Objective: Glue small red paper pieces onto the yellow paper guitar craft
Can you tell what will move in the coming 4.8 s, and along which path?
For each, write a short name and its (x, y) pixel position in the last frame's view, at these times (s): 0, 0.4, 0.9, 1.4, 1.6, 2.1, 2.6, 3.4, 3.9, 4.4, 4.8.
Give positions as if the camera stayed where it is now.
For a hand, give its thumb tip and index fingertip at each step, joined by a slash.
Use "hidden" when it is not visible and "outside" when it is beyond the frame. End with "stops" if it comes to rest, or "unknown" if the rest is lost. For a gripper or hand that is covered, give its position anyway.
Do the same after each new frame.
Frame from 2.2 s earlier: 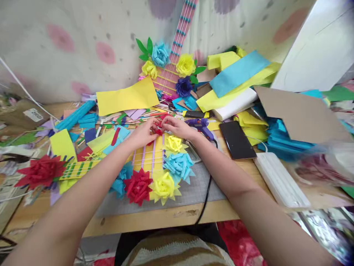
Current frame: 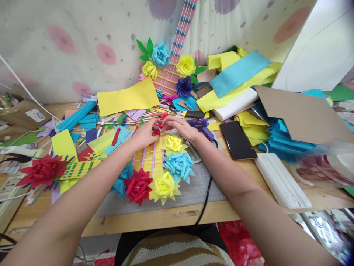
left hand: (158, 137)/(161, 123) (157, 137)/(161, 122) (155, 137)/(160, 121) (157, 136)/(162, 121) (156, 137)/(161, 121) (147, 121)/(146, 124) (135, 118)/(136, 114) (122, 122)/(118, 127) (150, 140)/(144, 135) (146, 140)/(144, 137) (149, 143)/(147, 141)
right hand: (167, 124)/(163, 127) (169, 120)/(166, 123) (168, 121)/(166, 124) (168, 125)/(166, 124) (167, 125)/(165, 125) (163, 129)/(156, 131) (163, 127)/(158, 134) (174, 126)/(177, 124) (195, 139)/(207, 144) unknown

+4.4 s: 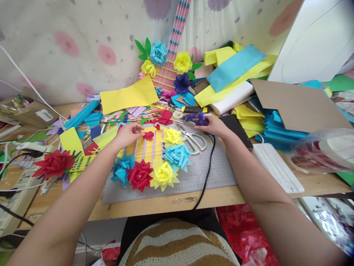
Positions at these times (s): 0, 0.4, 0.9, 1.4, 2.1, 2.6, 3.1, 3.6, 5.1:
blue hot glue gun: (194, 118) (193, 118) (193, 118) (193, 118) (195, 115) (194, 115) (199, 112) (182, 114) (172, 118)
small red paper petal: hidden hidden hidden hidden (142, 131) (136, 128) (145, 122) (153, 125) (151, 126)
left hand: (147, 134)/(144, 132) (149, 137)/(147, 136) (148, 133)/(145, 131) (145, 136)/(143, 132) (148, 132)/(143, 129) (141, 134)/(138, 131) (150, 122)/(146, 122) (154, 128)/(150, 127) (152, 129)/(148, 130)

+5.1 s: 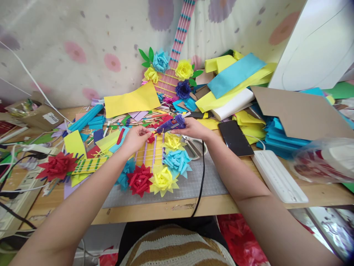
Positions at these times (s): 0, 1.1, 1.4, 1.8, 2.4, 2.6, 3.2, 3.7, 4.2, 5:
blue hot glue gun: (173, 123) (174, 122) (193, 114) (197, 118) stops
left hand: (153, 134)/(150, 134) (150, 133)/(148, 134) (149, 131)/(148, 131) (153, 129)/(152, 128) (156, 130)/(157, 131) (158, 130)/(158, 131) (158, 118)/(156, 128) (151, 132)/(160, 124) (155, 133)/(164, 126) (158, 136)/(164, 124)
right hand: (169, 134)/(170, 128) (171, 131)/(171, 126) (187, 121)/(191, 124) (192, 123)/(194, 124) stops

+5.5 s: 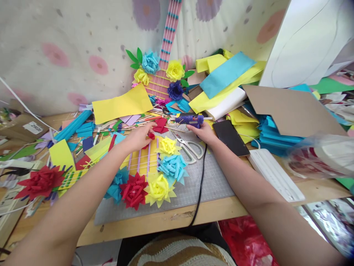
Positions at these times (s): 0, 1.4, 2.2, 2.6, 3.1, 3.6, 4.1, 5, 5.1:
left hand: (150, 139)/(157, 126) (150, 139)/(157, 129) (151, 140)/(157, 129) (141, 138)/(142, 130) (145, 147)/(140, 146) (143, 149)/(141, 149) (143, 147)/(140, 146) (143, 145)/(140, 148) (143, 145)/(139, 148)

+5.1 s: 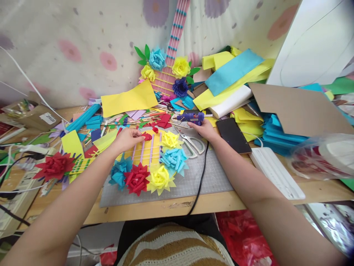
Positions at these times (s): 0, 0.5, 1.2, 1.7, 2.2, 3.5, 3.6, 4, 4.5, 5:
blue hot glue gun: (191, 117) (191, 117) (191, 118) (191, 118) (191, 118) (191, 119) (191, 119) (191, 118) (195, 112) (184, 122)
small red paper petal: hidden hidden hidden hidden (145, 136) (140, 136) (140, 135) (139, 133) (137, 128) (148, 129)
left hand: (147, 138)/(142, 141) (149, 139)/(140, 133) (149, 137)/(141, 132) (149, 139)/(144, 134) (151, 137)/(143, 140) (144, 134)/(142, 130) (144, 133)/(142, 129) (141, 133)/(140, 127) (140, 132)/(137, 125) (152, 133)/(148, 123)
right hand: (186, 123)/(191, 126) (186, 123)/(190, 125) (186, 124)/(189, 124) (186, 124)/(189, 125) (185, 124)/(190, 126) (187, 124)/(193, 125) (187, 124)/(193, 125) (187, 123)/(193, 124) (189, 117)/(193, 120) (181, 131)/(180, 126)

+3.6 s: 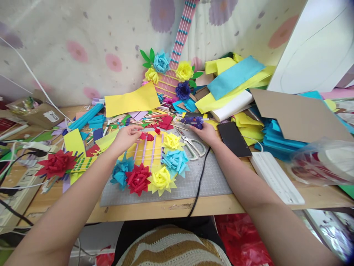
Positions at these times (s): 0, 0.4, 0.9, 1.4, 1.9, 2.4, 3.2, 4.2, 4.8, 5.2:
blue hot glue gun: (193, 121) (193, 120) (197, 115) (187, 124) (183, 127) (182, 127) (180, 130) (183, 127) (200, 114) (200, 114)
small red paper petal: (142, 135) (141, 133) (139, 129) (150, 130) (152, 127) (154, 128) (155, 129) (154, 129) (149, 134) (148, 133)
left hand: (146, 134)/(144, 130) (143, 133)/(142, 127) (142, 132)/(139, 125) (154, 134)/(151, 124) (156, 133)/(149, 127) (156, 133)/(148, 126) (157, 133)/(149, 127) (157, 133)/(148, 128) (153, 136)/(145, 128) (152, 135)/(145, 128)
right hand: (188, 126)/(194, 127) (188, 126)/(194, 127) (191, 120)/(195, 122) (183, 133)/(182, 128) (180, 135)/(178, 131) (178, 136)/(177, 132) (177, 138)/(180, 137) (179, 134)/(179, 131) (194, 116)/(196, 124) (195, 116)/(198, 124)

